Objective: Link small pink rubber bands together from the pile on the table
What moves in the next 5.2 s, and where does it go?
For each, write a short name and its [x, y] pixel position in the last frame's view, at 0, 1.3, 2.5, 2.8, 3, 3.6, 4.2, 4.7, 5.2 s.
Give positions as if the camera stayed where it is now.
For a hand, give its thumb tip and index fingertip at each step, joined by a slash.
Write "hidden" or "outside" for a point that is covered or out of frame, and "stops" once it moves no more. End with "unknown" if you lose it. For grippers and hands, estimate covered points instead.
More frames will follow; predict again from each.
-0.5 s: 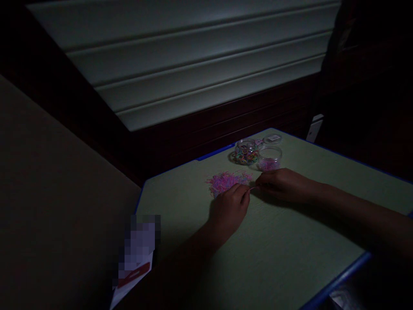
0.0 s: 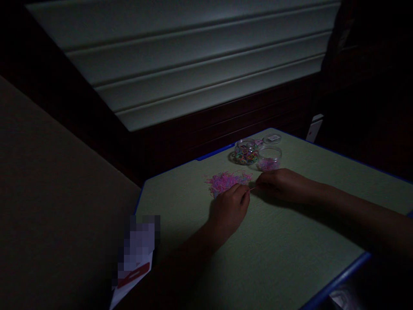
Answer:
small pink rubber band: [252, 188] [253, 187] [252, 186] [253, 186] [253, 186] [252, 186] [254, 184] [259, 176] [275, 154]
right hand: [263, 189]/[258, 189] [263, 188]/[258, 188] [264, 188]/[258, 188] [265, 188]/[259, 188] [264, 188]/[260, 188] [262, 190]/[254, 183] [265, 186]/[259, 188] [268, 180]/[263, 181] [282, 154]/[279, 154]

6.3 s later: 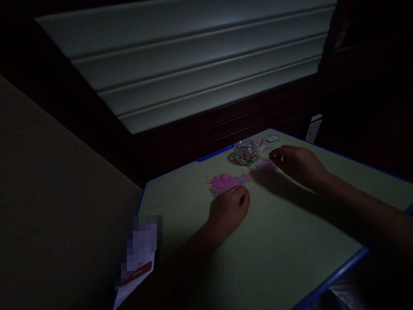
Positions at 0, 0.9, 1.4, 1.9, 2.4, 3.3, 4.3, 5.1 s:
left hand: [246, 195]/[249, 195] [247, 194]/[248, 196] [247, 194]/[248, 196] [247, 195]/[248, 195] [247, 194]/[248, 196] [248, 189]/[249, 184] [245, 190]/[246, 191] [247, 191]/[248, 193]
right hand: [275, 160]/[270, 158] [252, 181]/[253, 180] [251, 180]/[251, 180] [252, 180]/[252, 181] [255, 178]/[254, 178] [262, 182]/[256, 183] [262, 181]/[255, 180] [260, 185]/[254, 185]

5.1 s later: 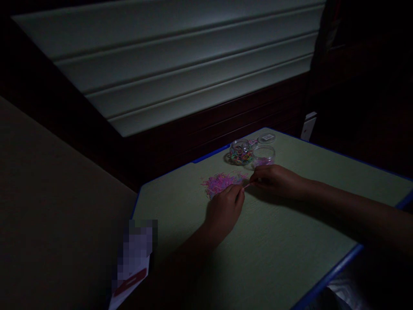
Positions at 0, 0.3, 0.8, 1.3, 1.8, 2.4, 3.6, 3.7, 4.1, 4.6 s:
small pink rubber band: [247, 185] [247, 185] [248, 185] [247, 183] [247, 183] [247, 186] [248, 187] [248, 187] [257, 166] [268, 153]
right hand: [255, 185]/[250, 185] [256, 185]/[251, 184] [257, 185]/[251, 185] [256, 184]/[250, 185] [257, 186]/[251, 185] [257, 187]/[251, 186] [257, 186]/[251, 187] [258, 186]/[251, 186] [263, 168]/[259, 169] [275, 153]/[271, 154]

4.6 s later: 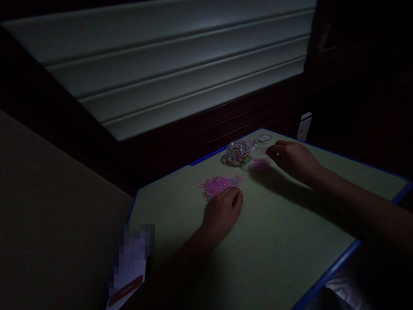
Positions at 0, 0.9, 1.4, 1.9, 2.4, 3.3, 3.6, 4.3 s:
left hand: [240, 195]/[241, 197] [240, 195]/[242, 197] [240, 195]/[242, 197] [241, 195]/[243, 197] [241, 195]/[243, 196] [239, 193]/[241, 194] [240, 191]/[241, 188] [239, 190]/[240, 188]
right hand: [271, 154]/[267, 155] [261, 165]/[257, 164] [250, 181]/[249, 180] [247, 180]/[247, 180] [247, 179]/[250, 181] [252, 179]/[250, 179] [252, 181]/[249, 181] [253, 186]/[249, 187]

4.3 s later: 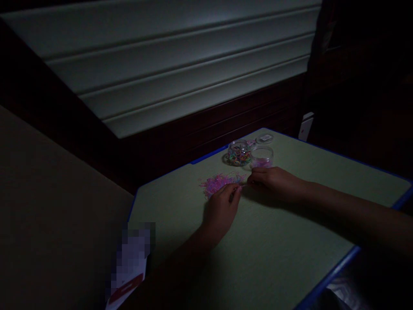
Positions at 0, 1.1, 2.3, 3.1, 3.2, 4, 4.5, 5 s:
small pink rubber band: [244, 184] [244, 187] [244, 187] [244, 188] [244, 188] [246, 187] [252, 169] [266, 154]
left hand: [240, 190]/[241, 188] [240, 191]/[241, 190] [240, 192]/[242, 189] [241, 193]/[243, 191] [241, 194]/[243, 192] [241, 194]/[243, 193] [240, 196]/[243, 196] [240, 196]/[242, 197]
right hand: [254, 186]/[250, 187] [254, 187]/[250, 187] [253, 188]/[246, 188] [254, 188]/[247, 189] [254, 188]/[247, 189] [256, 187]/[250, 188] [261, 171]/[256, 171] [272, 154]/[268, 155]

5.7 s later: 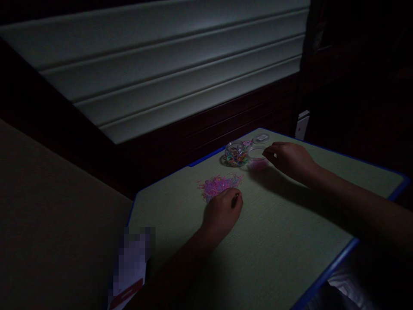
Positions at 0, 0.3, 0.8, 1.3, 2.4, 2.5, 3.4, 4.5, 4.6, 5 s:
small pink rubber band: hidden hidden hidden hidden [245, 175] [246, 174] [245, 171] [242, 182] stops
left hand: [239, 197]/[241, 198] [239, 197]/[242, 197] [239, 197]/[242, 197] [240, 197]/[242, 197] [239, 197]/[242, 197] [239, 196]/[242, 197] [240, 197]/[242, 197] [238, 192]/[239, 187] [238, 192]/[237, 183] [239, 192]/[238, 184]
right hand: [267, 155]/[265, 155] [263, 159]/[259, 159] [250, 178]/[248, 178] [245, 179]/[246, 178] [248, 177]/[252, 178] [250, 177]/[253, 179] [250, 173]/[253, 174] [250, 184]/[248, 187] [250, 185]/[248, 189] [250, 186]/[249, 191]

